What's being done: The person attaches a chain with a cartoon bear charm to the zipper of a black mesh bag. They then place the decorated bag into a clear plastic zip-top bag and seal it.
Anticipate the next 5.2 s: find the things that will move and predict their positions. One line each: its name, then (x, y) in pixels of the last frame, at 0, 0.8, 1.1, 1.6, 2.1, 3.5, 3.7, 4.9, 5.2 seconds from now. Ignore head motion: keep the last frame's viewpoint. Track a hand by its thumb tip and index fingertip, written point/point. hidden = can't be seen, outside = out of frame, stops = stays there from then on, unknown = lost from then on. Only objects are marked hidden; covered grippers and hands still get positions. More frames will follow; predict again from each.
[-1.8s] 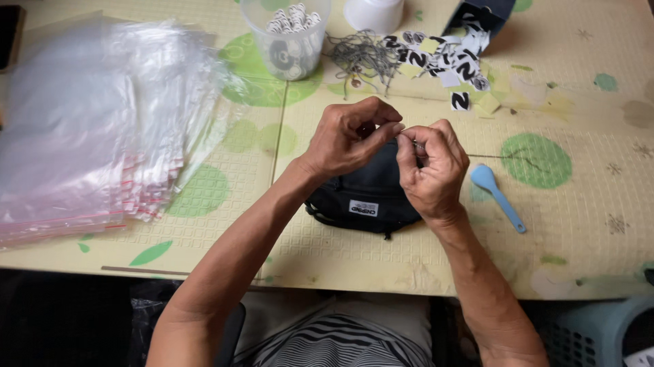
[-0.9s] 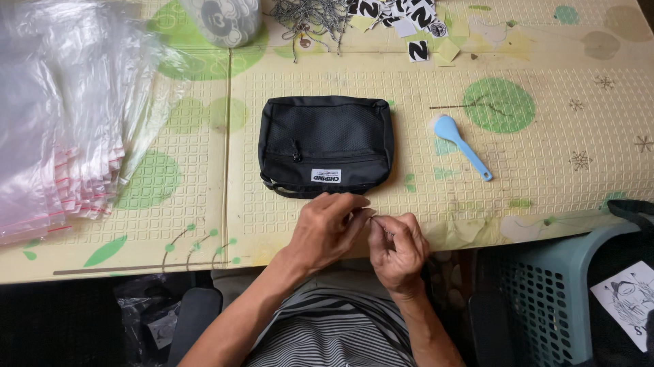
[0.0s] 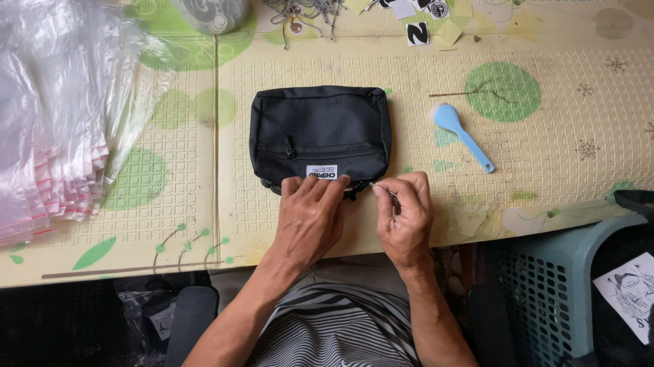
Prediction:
thin metal ball chain: (388, 194) (370, 190) stops
left hand: (337, 197)/(349, 186) (346, 173)/(348, 172) (347, 178)/(351, 176) (353, 186)/(351, 182) (356, 189)/(352, 187) (351, 176)/(354, 172) (349, 175)/(352, 166) (354, 169)/(352, 157) (356, 168)/(351, 155)
right hand: (379, 183)/(377, 185) (371, 185)/(368, 191) (373, 186)/(370, 192) (372, 187)/(370, 192) (372, 186)/(370, 192) (370, 181)/(367, 185) (369, 179)/(365, 184) stops

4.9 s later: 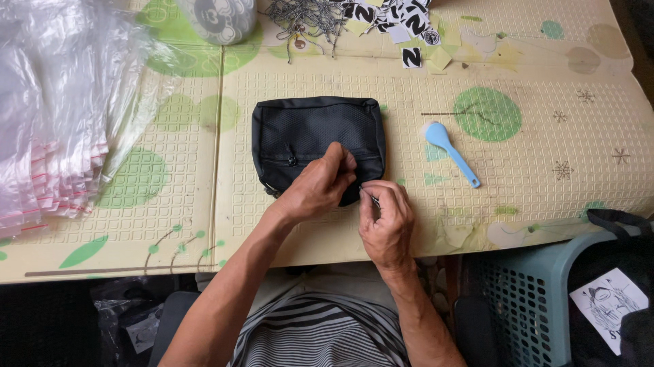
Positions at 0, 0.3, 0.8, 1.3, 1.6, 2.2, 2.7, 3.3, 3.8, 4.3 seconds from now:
thin metal ball chain: (372, 199) (369, 197) (359, 186) (369, 192) (374, 190) (373, 190) (367, 190) stops
left hand: (351, 178)/(350, 167) (353, 178)/(349, 165) (354, 182)/(351, 169) (352, 186)/(353, 163) (351, 184)/(353, 162) (348, 179)/(349, 158) (349, 179)/(349, 157) (352, 181)/(351, 163) (353, 182)/(357, 156) (354, 180)/(354, 171)
right hand: (366, 189)/(363, 194) (363, 186)/(362, 191) (358, 183)/(356, 190) (361, 180)/(360, 187) (366, 179)/(364, 184) (363, 178)/(361, 182) (357, 179)/(355, 183) (358, 180)/(356, 185) (361, 180)/(359, 186) (363, 180)/(361, 187)

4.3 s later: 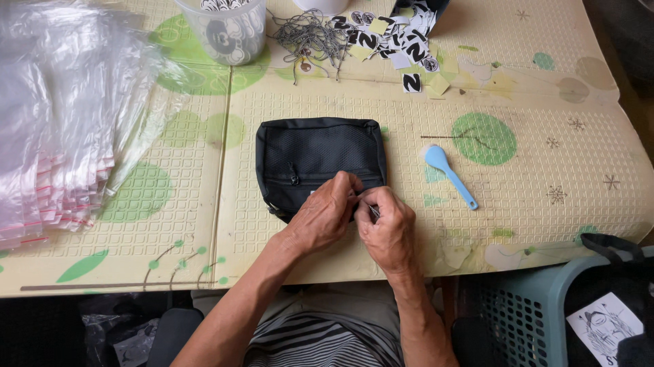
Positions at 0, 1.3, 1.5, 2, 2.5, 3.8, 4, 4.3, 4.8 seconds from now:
left hand: (356, 200)/(357, 190) (353, 200)/(355, 189) (352, 201)/(354, 190) (343, 203)/(355, 192) (352, 204)/(354, 193) stops

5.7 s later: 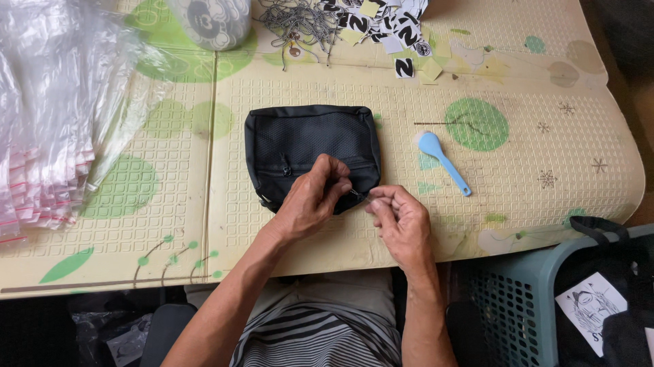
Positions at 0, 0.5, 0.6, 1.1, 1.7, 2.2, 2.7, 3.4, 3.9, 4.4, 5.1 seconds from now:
thin metal ball chain: (361, 197) (363, 195) (363, 196) (364, 199) (361, 190) (350, 188) (350, 187) (344, 183) hidden hidden hidden
left hand: (348, 186)/(344, 175) (348, 184)/(344, 174) (348, 183)/(344, 174) (348, 185)/(342, 170) (345, 186)/(344, 173) (345, 183)/(346, 177) (346, 186)/(346, 178) (341, 179)/(341, 174) outside outside outside
right hand: (376, 202)/(371, 196) (352, 192)/(351, 193) (350, 192)/(348, 195) (351, 192)/(350, 196) (348, 184)/(349, 179) (352, 189)/(347, 186) (355, 186)/(352, 190) (347, 184)/(347, 189) (338, 181)/(341, 186) stops

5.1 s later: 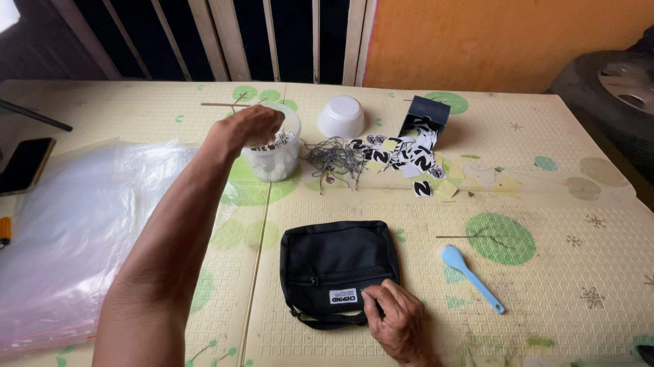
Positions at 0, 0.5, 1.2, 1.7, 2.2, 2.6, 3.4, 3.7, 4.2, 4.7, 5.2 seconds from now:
cartoon bear charm: (276, 134) (311, 206) (350, 283) (354, 282) (360, 289) (361, 294) (364, 296) (367, 302) (366, 296) (365, 291) (372, 315)
left hand: (265, 136)/(268, 138) (297, 194)/(307, 181) (354, 298)/(356, 275) (354, 284)/(356, 286) (355, 294)/(357, 296) (351, 301)/(355, 304) (359, 289)/(363, 261) (367, 290)/(365, 277) (372, 303)/(364, 303) (366, 321)/(371, 296) (374, 318)/(373, 307)
right hand: (365, 294)/(368, 298) (367, 291)/(366, 295) (370, 289)/(369, 293) (368, 287)/(370, 294) (368, 287)/(369, 294) (371, 291)/(369, 296) (373, 293)/(370, 299) (378, 291)/(371, 289) (372, 298)/(370, 302) (379, 293)/(376, 302) (383, 301)/(380, 308)

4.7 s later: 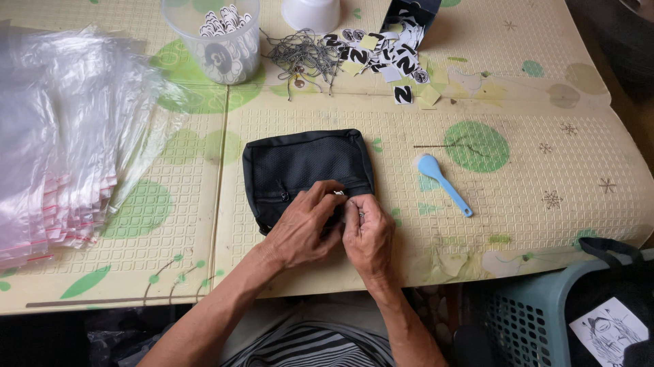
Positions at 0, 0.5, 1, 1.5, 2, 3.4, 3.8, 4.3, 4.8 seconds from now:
cartoon bear charm: (337, 199) (345, 222) stops
left hand: (338, 228)/(344, 203) (346, 225)/(345, 215) (344, 220)/(348, 216) (348, 217)/(347, 213) (348, 214)/(346, 210) (349, 205)/(345, 209) (350, 216)/(346, 213) (350, 217)/(352, 214) (354, 206)/(354, 208)
right hand: (353, 201)/(349, 210) (356, 208)/(353, 216) (361, 209)/(358, 216) (363, 220)/(363, 213) (367, 224)/(360, 212) (362, 217)/(370, 208) (362, 208)/(361, 193) (360, 202)/(355, 200) (358, 206)/(362, 201)

